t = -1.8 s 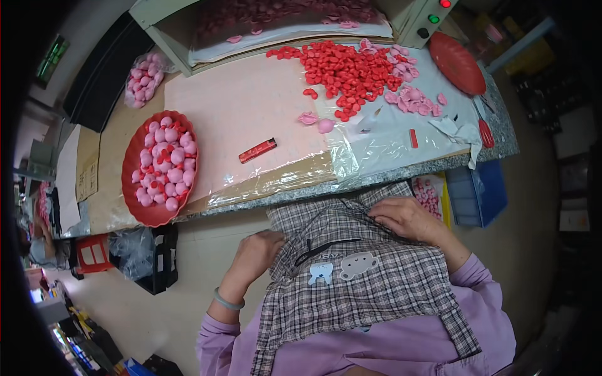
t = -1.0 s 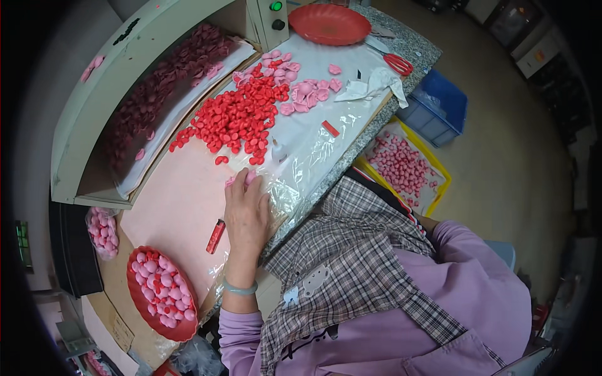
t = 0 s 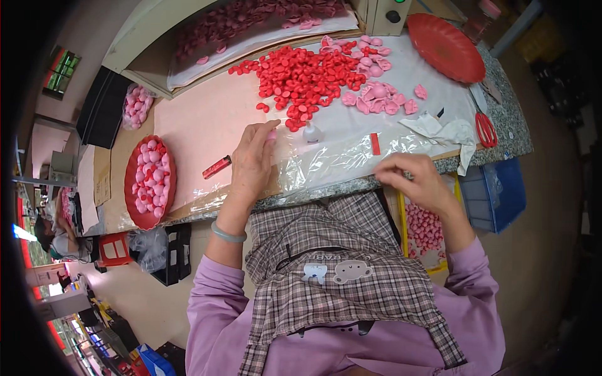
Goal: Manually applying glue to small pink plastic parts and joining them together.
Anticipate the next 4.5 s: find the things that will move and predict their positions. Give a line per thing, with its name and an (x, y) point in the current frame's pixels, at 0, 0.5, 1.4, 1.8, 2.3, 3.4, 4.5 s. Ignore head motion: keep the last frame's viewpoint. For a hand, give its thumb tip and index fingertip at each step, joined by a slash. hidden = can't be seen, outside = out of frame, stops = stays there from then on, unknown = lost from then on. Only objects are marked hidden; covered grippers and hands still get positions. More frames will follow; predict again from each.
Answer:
pink plastic half shell: (272, 136) (277, 150) (290, 180) (299, 189) (309, 188) (308, 201) (313, 197)
red plastic toy legs: hidden hidden (338, 139) (340, 146) (323, 181) (314, 201) (316, 191)
left hand: (272, 138)/(276, 124) (280, 154)/(283, 141) (276, 186)/(289, 164) (284, 196)/(297, 173) (303, 198)/(305, 175) (308, 206)/(304, 197) (304, 204)/(308, 190)
right hand: (385, 177)/(383, 172) (339, 128)/(327, 116) (347, 141)/(352, 130) (352, 144)/(341, 136) (329, 188)/(322, 175) (319, 214)/(314, 198) (323, 202)/(316, 191)

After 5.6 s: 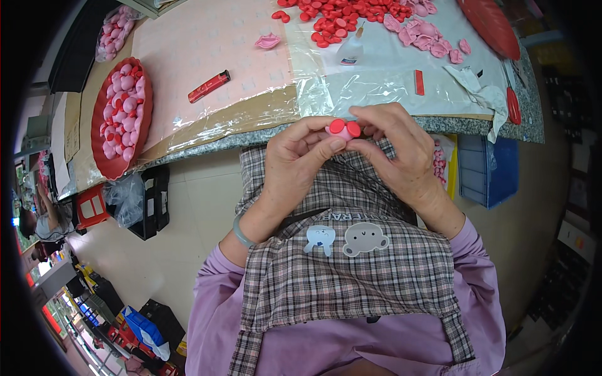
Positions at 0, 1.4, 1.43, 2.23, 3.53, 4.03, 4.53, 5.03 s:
pink plastic half shell: (342, 133) (334, 136) (335, 136) (328, 121) (339, 124) stops
red plastic toy legs: (344, 128) (341, 142) (342, 143) (331, 136) (334, 140) stops
translucent glue bottle: (351, 51) (351, 51) (351, 51) (351, 51) (413, 120) (402, 127) (397, 128) (391, 129)
left hand: (340, 143)/(341, 121) (333, 144)/(338, 116) (334, 144)/(336, 114) (326, 150)/(323, 103) (331, 147)/(335, 109) (335, 147)/(335, 109) unknown
right hand: (354, 142)/(357, 116) (348, 155)/(352, 121) (349, 154)/(353, 122) (367, 122)/(373, 94) (418, 127)/(434, 71) (408, 137)/(428, 73) (401, 138)/(419, 76) (393, 141)/(411, 79)

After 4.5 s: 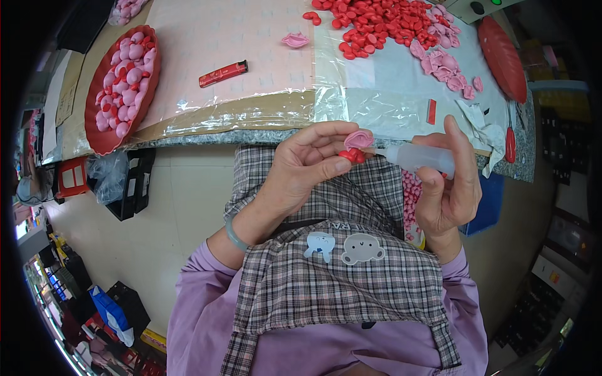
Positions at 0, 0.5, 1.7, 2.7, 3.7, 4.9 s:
translucent glue bottle: (421, 159) (416, 159) (418, 160) (423, 153) (427, 143) (411, 139)
right hand: (422, 168)/(449, 114) (414, 170)/(442, 115) (416, 171)/(446, 119) (422, 160)/(442, 115) (435, 146)/(447, 105) (425, 136)/(423, 105)

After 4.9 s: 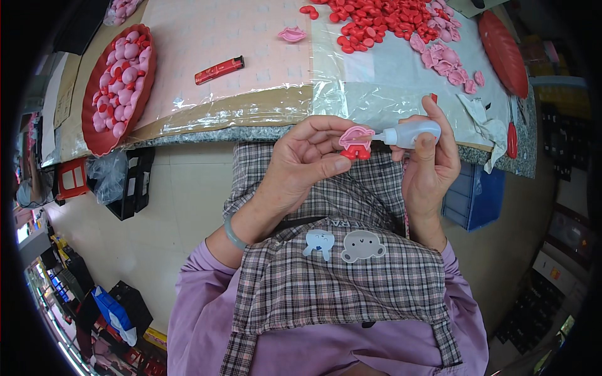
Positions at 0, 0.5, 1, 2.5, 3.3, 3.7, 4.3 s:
pink plastic half shell: (357, 137) (356, 138) (356, 138) (355, 138) (348, 130) (345, 128) hidden
red plastic toy legs: (356, 152) (356, 152) (355, 152) (349, 151) (346, 145) (344, 143) hidden
translucent glue bottle: (413, 134) (411, 133) (414, 132) (429, 138) stops
right hand: (428, 132)/(425, 100) (426, 129)/(422, 100) (429, 129)/(426, 97) (436, 140)/(447, 103) (418, 151)/(445, 118) (433, 142)/(449, 108) (432, 144)/(449, 110)

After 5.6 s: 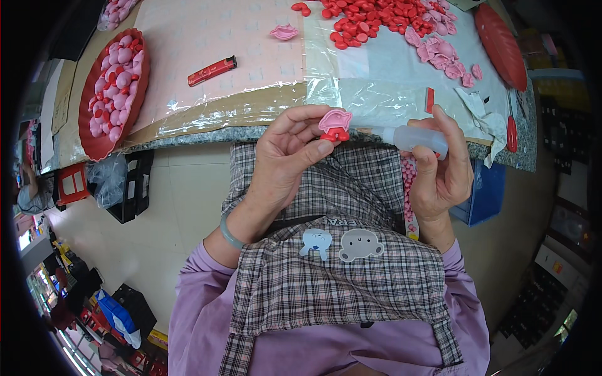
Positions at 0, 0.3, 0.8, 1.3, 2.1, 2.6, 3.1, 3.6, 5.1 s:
translucent glue bottle: (416, 140) (422, 138) (417, 140) (411, 145) (421, 133) (420, 131) stops
right hand: (419, 142)/(436, 105) (423, 142)/(440, 103) (423, 144)/(436, 102) (411, 149)/(428, 107) (435, 135)/(438, 100) (432, 132)/(436, 100) (432, 132)/(437, 99) (437, 130)/(440, 97) (436, 126)/(433, 93)

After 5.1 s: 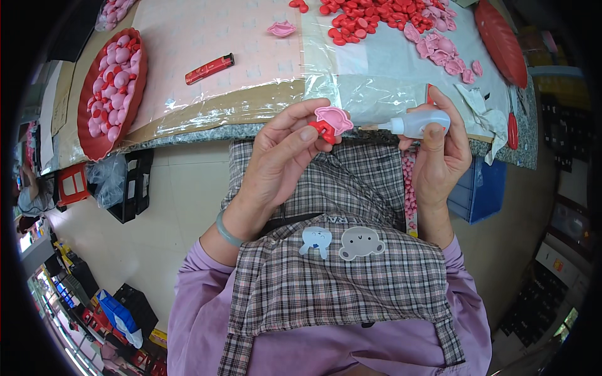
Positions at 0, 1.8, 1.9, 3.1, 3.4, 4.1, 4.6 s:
pink plastic half shell: (334, 118) (331, 122) (331, 123) (336, 126) (337, 127) (342, 128) (347, 131)
red plastic toy legs: (324, 131) (323, 136) (321, 135) (326, 138) (327, 139) (331, 141) (336, 141)
translucent glue bottle: (421, 123) (402, 52) (398, 51) (389, 55) stops
pink plastic half shell: hidden hidden hidden (455, 66) (438, 78) (404, 109) (400, 115)
left hand: (312, 127)/(325, 100) (311, 133)/(324, 106) (311, 133)/(323, 106) (320, 136)/(332, 105) (319, 139)/(333, 107) (321, 141)/(339, 109) (330, 140)/(345, 113)
right hand: (437, 122)/(433, 89) (392, 61)/(401, 38) (390, 61)/(398, 37) (445, 79)/(453, 73) (439, 81)/(447, 72) (411, 117)/(409, 100) (404, 128)/(401, 105)

